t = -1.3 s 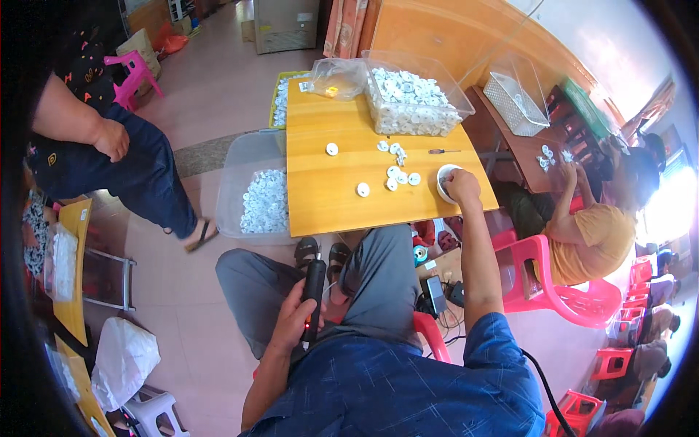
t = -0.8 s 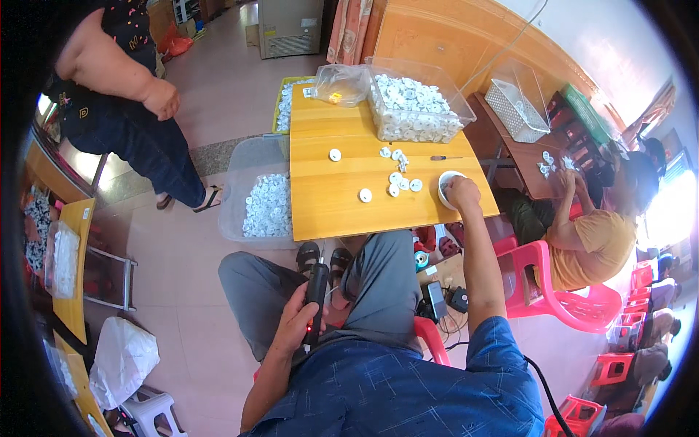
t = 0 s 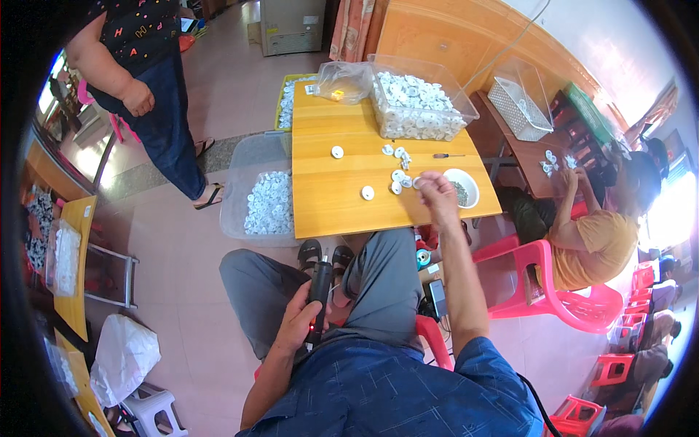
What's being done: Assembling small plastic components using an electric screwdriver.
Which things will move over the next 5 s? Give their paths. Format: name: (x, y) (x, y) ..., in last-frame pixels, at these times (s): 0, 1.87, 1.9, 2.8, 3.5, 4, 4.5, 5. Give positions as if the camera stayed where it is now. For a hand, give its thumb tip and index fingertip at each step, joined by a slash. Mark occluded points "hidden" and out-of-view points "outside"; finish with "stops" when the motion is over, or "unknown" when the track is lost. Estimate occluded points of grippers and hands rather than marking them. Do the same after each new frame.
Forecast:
white round plastic component: (367, 192) (367, 192) (367, 192) (362, 197) (328, 227) stops
right hand: (421, 183)/(423, 178) (340, 239)/(338, 230) (339, 240)/(337, 230) (362, 198)/(363, 194) (330, 228)/(330, 224) stops

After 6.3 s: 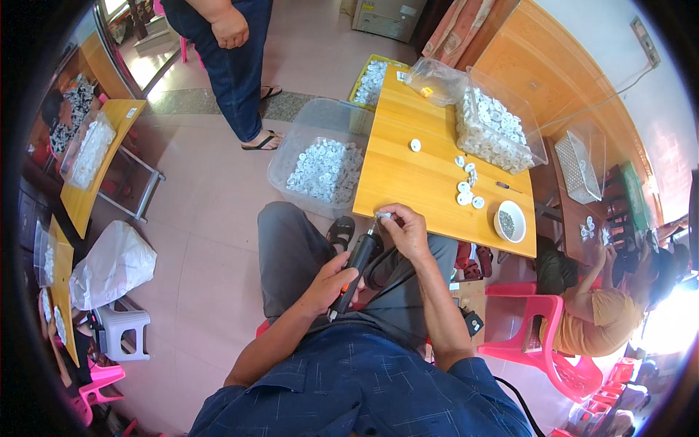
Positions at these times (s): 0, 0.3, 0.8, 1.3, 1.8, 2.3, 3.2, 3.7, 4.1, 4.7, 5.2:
white round plastic component: (383, 215) (383, 215) (384, 215) (399, 194) (423, 152) stops
left hand: (355, 272)/(364, 260) (355, 271)/(365, 260) (357, 271)/(364, 259) (343, 262)/(360, 261) (338, 264)/(351, 257) (353, 276)/(363, 275) (354, 279)/(365, 275) (352, 279)/(363, 275) (354, 281)/(364, 274) (354, 278)/(366, 271) (350, 271)/(360, 260)
right hand: (384, 219)/(382, 213) (384, 220)/(382, 213) (384, 220)/(382, 214) (397, 202)/(398, 190) (432, 179)/(441, 162) (503, 213)/(504, 214) (499, 215)/(500, 215) (518, 200)/(518, 202) (491, 197)/(493, 198) (447, 206)/(449, 205) (462, 183)/(459, 178)

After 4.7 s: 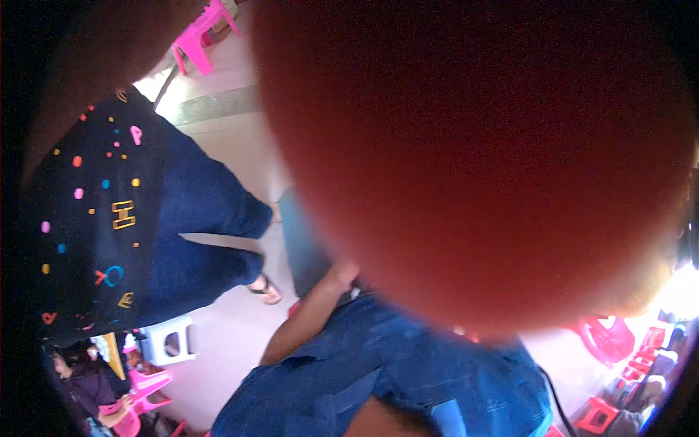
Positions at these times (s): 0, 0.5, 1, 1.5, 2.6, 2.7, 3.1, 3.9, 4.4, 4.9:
left hand: (375, 246)/(387, 237) (373, 239)/(382, 228) (376, 242)/(387, 236) (378, 240)/(386, 236) (372, 240)/(383, 234) (373, 241)/(384, 235) (372, 242)/(384, 233) (368, 239)/(380, 229) (373, 244)/(383, 228) (376, 242)/(379, 218)
right hand: (459, 163)/(461, 162) (469, 138)/(465, 133) (531, 158)/(535, 155) (459, 284)/(450, 263) (431, 155)/(430, 168) (430, 157)/(429, 168) (434, 152)/(434, 161) (461, 128)/(447, 134) (424, 169)/(422, 163) (447, 166)/(447, 162)

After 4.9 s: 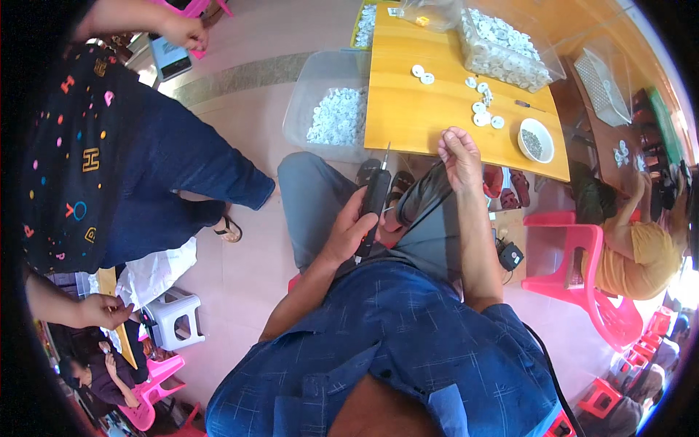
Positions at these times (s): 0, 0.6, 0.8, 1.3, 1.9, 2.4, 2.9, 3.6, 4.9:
black electric screwdriver: (372, 208) (341, 183) (340, 165) (336, 152) (357, 144) (350, 153) (339, 163) (269, 257) (282, 251)
left hand: (374, 217)/(377, 190) (357, 181)/(352, 177) (353, 158)/(348, 156) (354, 141)/(344, 141) (377, 145)/(364, 137) (371, 154)/(362, 145) (358, 160)/(351, 154) (275, 250)/(275, 250) (292, 242)/(292, 243)
right hand: (449, 135)/(449, 130) (495, 161)/(497, 160) (490, 164)/(492, 163) (503, 170)/(505, 170) (496, 160)/(499, 158) (496, 166)/(497, 165) (481, 185)/(484, 181) (421, 202)/(423, 199) (404, 210)/(403, 206)

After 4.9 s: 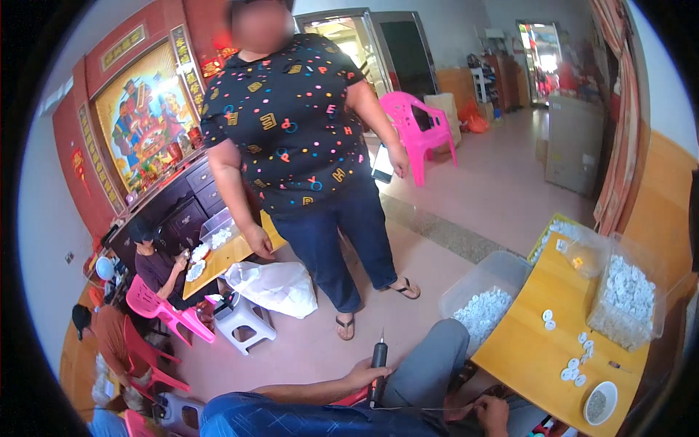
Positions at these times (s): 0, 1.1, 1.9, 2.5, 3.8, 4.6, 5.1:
black electric screwdriver: (378, 369) (459, 397) (459, 398) (462, 393) (471, 393) (472, 393) (468, 386)
left hand: (390, 370)/(388, 371) (449, 412)/(454, 401) (449, 413)/(453, 403) (452, 404)/(465, 389) (463, 399)/(474, 396) (466, 399)/(477, 392) (466, 392)/(478, 384)
right hand: (477, 407)/(479, 404) (504, 377)/(505, 378) (507, 380)/(509, 378) (518, 379)/(518, 375) (521, 377)/(524, 373) (520, 373)/(523, 367) (564, 370)/(573, 364)

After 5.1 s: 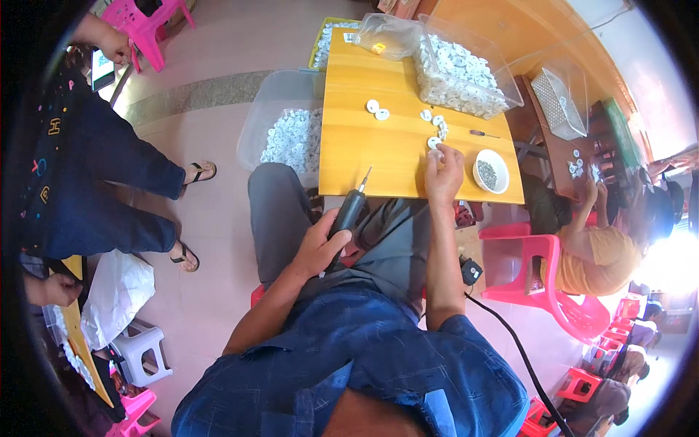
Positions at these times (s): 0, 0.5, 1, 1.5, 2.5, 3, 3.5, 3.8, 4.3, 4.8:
white round plastic component: (436, 154) (410, 156) (375, 157) (372, 161) stops
right hand: (432, 156)/(439, 147) (409, 156)/(411, 149) (373, 160)/(373, 153) stops

